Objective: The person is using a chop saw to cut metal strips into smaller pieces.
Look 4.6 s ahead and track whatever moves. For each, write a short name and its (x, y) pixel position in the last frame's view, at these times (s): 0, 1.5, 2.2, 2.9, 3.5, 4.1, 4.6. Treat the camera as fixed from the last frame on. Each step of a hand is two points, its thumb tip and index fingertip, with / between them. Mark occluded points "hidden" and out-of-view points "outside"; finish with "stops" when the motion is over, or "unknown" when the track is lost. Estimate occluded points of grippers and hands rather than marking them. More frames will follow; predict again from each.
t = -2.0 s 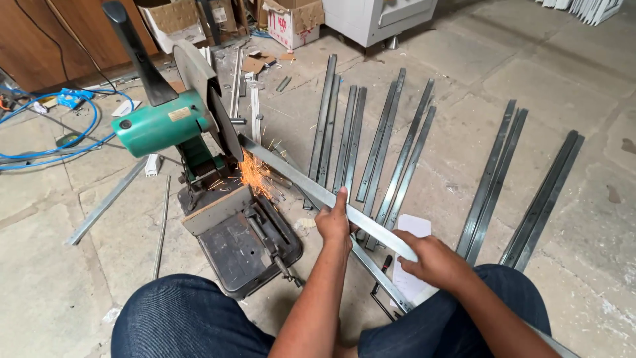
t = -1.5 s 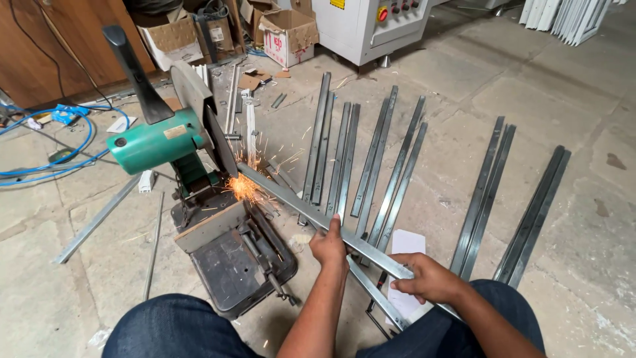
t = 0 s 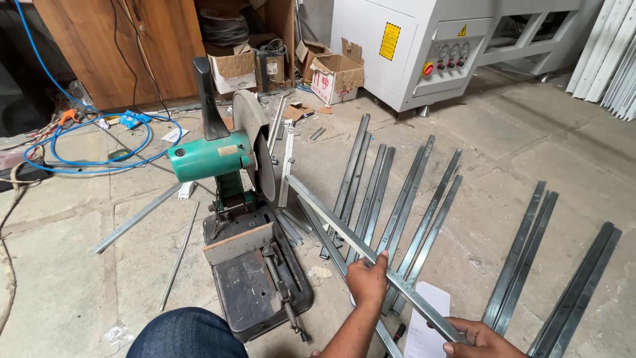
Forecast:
long galvanized metal channel strip: (396, 280) (352, 299) (329, 292) (330, 292) (332, 293) (333, 294) (358, 295)
left hand: (385, 253)/(381, 268) (323, 270)/(344, 276) (302, 264)/(324, 271) (305, 261)/(326, 269) (309, 260)/(327, 270) (312, 260)/(328, 272) (348, 264)/(352, 276)
right hand: (444, 342)/(435, 328) (372, 354)/(386, 341) (338, 332)/(348, 310) (340, 332)/(353, 311) (343, 334)/(356, 311) (344, 335)/(354, 312) (377, 349)/(389, 324)

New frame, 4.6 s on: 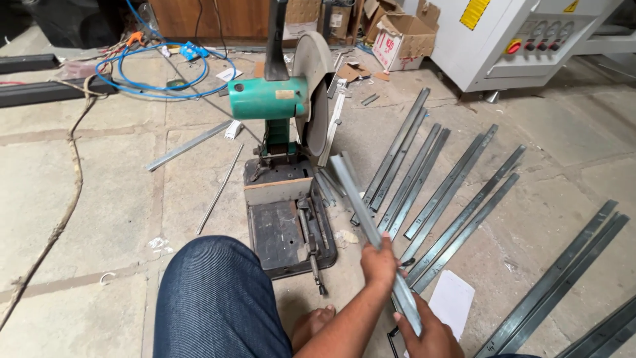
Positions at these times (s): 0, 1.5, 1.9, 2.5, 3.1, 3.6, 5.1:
long galvanized metal channel strip: (388, 264) (453, 254) (453, 260) (453, 267) (434, 255) (443, 261) (506, 342)
left hand: (384, 233)/(385, 245) (435, 234)/(443, 222) (494, 294)/(498, 286) (423, 198)/(437, 207) (390, 194)/(395, 198) (387, 199)/(392, 199) (397, 212)/(398, 205)

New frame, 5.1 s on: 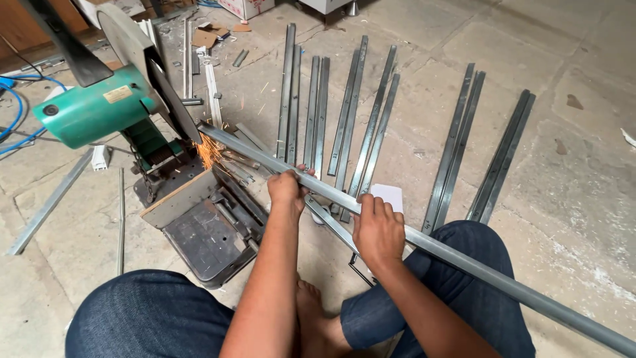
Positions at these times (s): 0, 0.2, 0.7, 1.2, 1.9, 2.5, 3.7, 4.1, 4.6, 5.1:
long galvanized metal channel strip: (409, 236) (410, 237) (411, 238) (416, 232) (398, 221) (411, 239) (408, 259) (379, 267) (372, 267) (372, 267)
left hand: (294, 173)/(293, 166) (296, 178)/(294, 166) (276, 171)/(290, 167) (281, 170)/(291, 174) (294, 168)/(291, 177) (300, 169)/(296, 185) (287, 198)/(287, 193) (279, 188)/(284, 192) stops
right hand: (354, 215)/(362, 202) (348, 216)/(362, 198) (344, 216)/(355, 200) (344, 201)/(363, 203) (341, 203)/(357, 220) (341, 219)/(364, 210) (341, 241)/(355, 224) (329, 251)/(343, 235) (326, 253)/(341, 239) (325, 254)/(340, 240)

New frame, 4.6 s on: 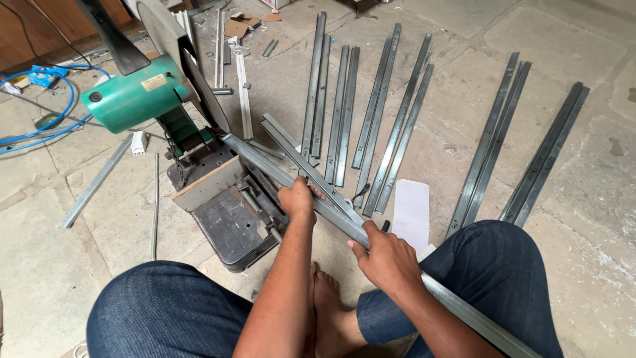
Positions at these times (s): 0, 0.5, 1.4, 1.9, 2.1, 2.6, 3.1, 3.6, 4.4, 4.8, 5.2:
left hand: (303, 177)/(308, 184) (302, 178)/(306, 183) (302, 176)/(305, 181) (303, 175)/(305, 179) (304, 175)/(306, 178) (303, 176)/(306, 177) (298, 172)/(303, 173) (302, 171)/(304, 171) stops
right hand: (351, 244)/(366, 230) (350, 245)/(366, 232) (351, 244)/(367, 229) (351, 243)/(368, 230) (352, 242)/(368, 227) (347, 237)/(363, 224) (332, 225)/(346, 217) (334, 224)/(348, 214) stops

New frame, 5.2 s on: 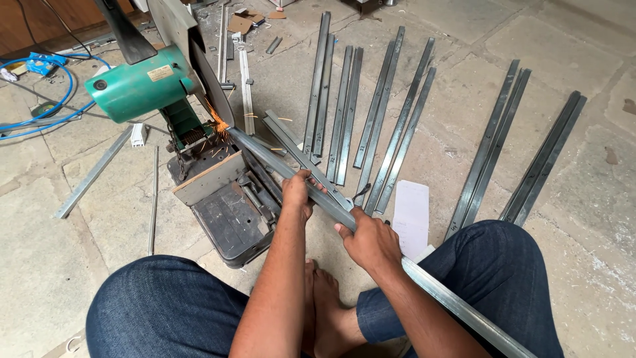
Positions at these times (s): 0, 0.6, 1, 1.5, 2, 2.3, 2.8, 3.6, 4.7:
long galvanized metal channel strip: (402, 263) (405, 263) (407, 263) (409, 263) (410, 263) (411, 263) (412, 263) hidden (395, 226)
left hand: (307, 170)/(310, 173) (309, 170)/(312, 172) (310, 170)/(313, 173) (311, 169)/(314, 172) (312, 169)/(314, 173) (312, 169)/(311, 172) (313, 169)/(314, 173) (312, 171)/(314, 175) (328, 171)/(335, 177)
right hand: (338, 228)/(353, 218) (340, 229)/(355, 217) (341, 229)/(356, 216) (343, 229)/(358, 215) (344, 229)/(358, 217) (344, 229)/(359, 217) (346, 230)/(360, 218) (347, 232)/(362, 217) (376, 222)/(382, 228)

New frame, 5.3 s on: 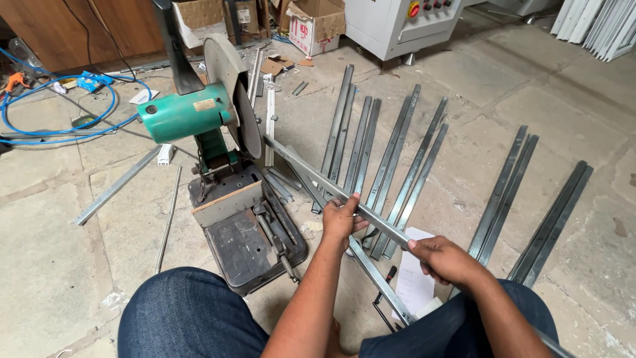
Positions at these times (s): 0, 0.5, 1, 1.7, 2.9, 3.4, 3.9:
long galvanized metal channel strip: (405, 241) (410, 238) (444, 249) (462, 250) (382, 180) (212, 157) outside
left hand: (356, 193)/(354, 199) (353, 195)/(357, 198) (360, 191)/(355, 196) (375, 180)/(369, 182) (275, 198)/(266, 176) (174, 206)/(145, 169) outside
right hand: (409, 242)/(413, 264) (412, 242)/(415, 242) (421, 227)/(415, 243) (514, 288)/(525, 285) (309, 197)/(331, 179) (330, 185)/(326, 160) (192, 319)/(197, 290)

